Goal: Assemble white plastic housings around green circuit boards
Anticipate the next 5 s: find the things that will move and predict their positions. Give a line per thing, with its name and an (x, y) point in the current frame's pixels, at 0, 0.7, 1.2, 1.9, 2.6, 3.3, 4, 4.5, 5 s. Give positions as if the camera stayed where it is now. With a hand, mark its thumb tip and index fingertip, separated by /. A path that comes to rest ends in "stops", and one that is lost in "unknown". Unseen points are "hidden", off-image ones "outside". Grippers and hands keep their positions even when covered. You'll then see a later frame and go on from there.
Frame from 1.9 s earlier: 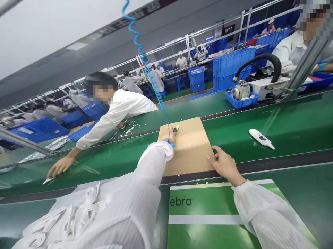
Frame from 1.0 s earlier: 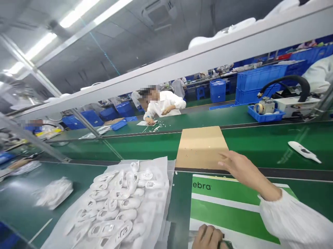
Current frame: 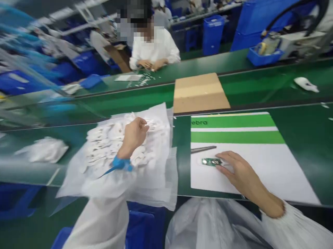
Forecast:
white housing base with green circuit board: (211, 162) (213, 161) (222, 164) (216, 163) (214, 165) (216, 169) (212, 168) (214, 171) (217, 184)
white plastic housing cover: (145, 127) (198, 153) (219, 161) (215, 161) (213, 163) (216, 167) (211, 167) (213, 169) (215, 182)
left hand: (150, 128)/(149, 126) (201, 159)/(200, 158) (217, 165)/(220, 158) (222, 166)/(219, 150) (210, 166)/(211, 157) (210, 168)/(210, 163) (215, 153)/(213, 152) (215, 173)/(211, 165) (226, 190)/(221, 177)
right hand: (219, 164)/(216, 157) (225, 165)/(222, 159) (227, 163)/(223, 161) (219, 162)/(216, 154) (226, 163)/(218, 158) (213, 165)/(214, 166) (215, 167)/(210, 161) (218, 172)/(220, 166) (222, 178)/(218, 174)

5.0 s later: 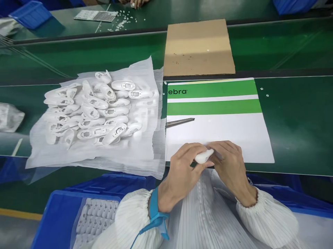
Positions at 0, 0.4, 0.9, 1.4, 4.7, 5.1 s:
white housing base with green circuit board: (205, 158) (199, 147) (200, 141) hidden outside outside
white plastic housing cover: (203, 156) (197, 144) (199, 139) hidden outside outside
left hand: (215, 164)/(211, 151) (193, 135)/(194, 143) (191, 132)/(193, 136) (182, 135)/(183, 127) (194, 76)/(194, 68) (195, 91)/(197, 90)
right hand: (210, 151)/(206, 148) (214, 151)/(206, 141) (207, 141)/(200, 134) unknown

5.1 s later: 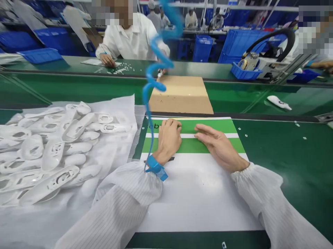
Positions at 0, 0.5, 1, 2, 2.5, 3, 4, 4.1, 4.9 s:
white housing base with green circuit board: hidden (165, 80) (165, 80) (165, 80) (175, 93) (189, 110) (190, 178) (189, 178) (197, 179)
white plastic housing cover: hidden hidden hidden hidden hidden hidden hidden (76, 186) (188, 174)
right hand: (198, 135)/(196, 126) (202, 137)/(202, 126) (201, 135)/(202, 127) (200, 132)/(197, 126) (203, 126)/(196, 124) (207, 123)/(195, 123) (191, 182)/(190, 174) (192, 182)/(190, 173) (206, 184)/(203, 172)

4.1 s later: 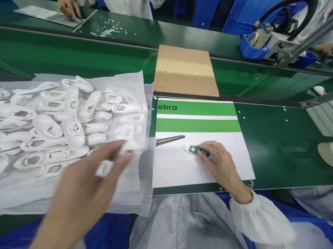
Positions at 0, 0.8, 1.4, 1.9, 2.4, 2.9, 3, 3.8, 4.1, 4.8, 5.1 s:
white housing base with green circuit board: (198, 151) (202, 151) (202, 154) (196, 152) (196, 155) (193, 163) (193, 164) (195, 162) (196, 166) (199, 177) (206, 177)
white plastic housing cover: (116, 158) (198, 148) (204, 152) (198, 150) (198, 154) (194, 162) (194, 163) (195, 161) (196, 165) (198, 174) (205, 176)
left hand: (146, 159)/(145, 147) (195, 153)/(197, 145) (203, 156)/(206, 149) (204, 157)/(204, 140) (195, 160)/(198, 149) (193, 165)/(194, 159) (194, 166)/(195, 161) (199, 151)/(199, 144) (199, 148)/(195, 151) (208, 185)/(203, 171) (220, 187)/(213, 174)
right hand: (201, 153)/(198, 147) (211, 154)/(207, 146) (211, 154)/(206, 150) (201, 153)/(199, 145) (208, 153)/(201, 146) (200, 162)/(197, 157) (200, 163)/(197, 157) (201, 163)/(196, 161) (203, 161)/(195, 157) (207, 169)/(201, 165) (208, 170)/(201, 165)

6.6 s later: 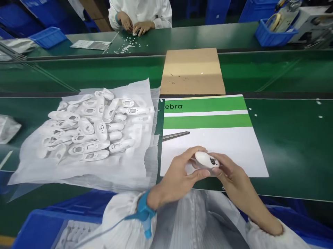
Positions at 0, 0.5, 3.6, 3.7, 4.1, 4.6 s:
white housing base with green circuit board: (207, 163) (200, 164) (305, 70) stops
white plastic housing cover: (207, 160) (199, 160) (307, 68) stops
left hand: (212, 168)/(209, 152) (195, 162)/(196, 154) unknown
right hand: (212, 166)/(204, 154) (215, 168)/(206, 157) (215, 113)/(213, 108) (216, 113)/(214, 108) (214, 116)/(213, 110) (208, 115)/(204, 108)

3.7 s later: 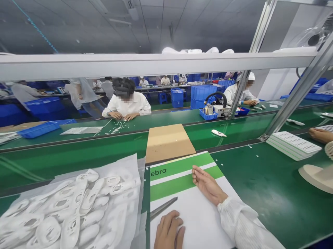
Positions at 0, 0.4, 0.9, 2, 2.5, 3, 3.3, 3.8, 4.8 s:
right hand: (196, 171)/(194, 166) (196, 174)/(194, 168) (191, 174)/(187, 168) (187, 177)/(183, 168) (166, 219)/(165, 208) (190, 167)/(189, 163) (188, 170)/(187, 168) stops

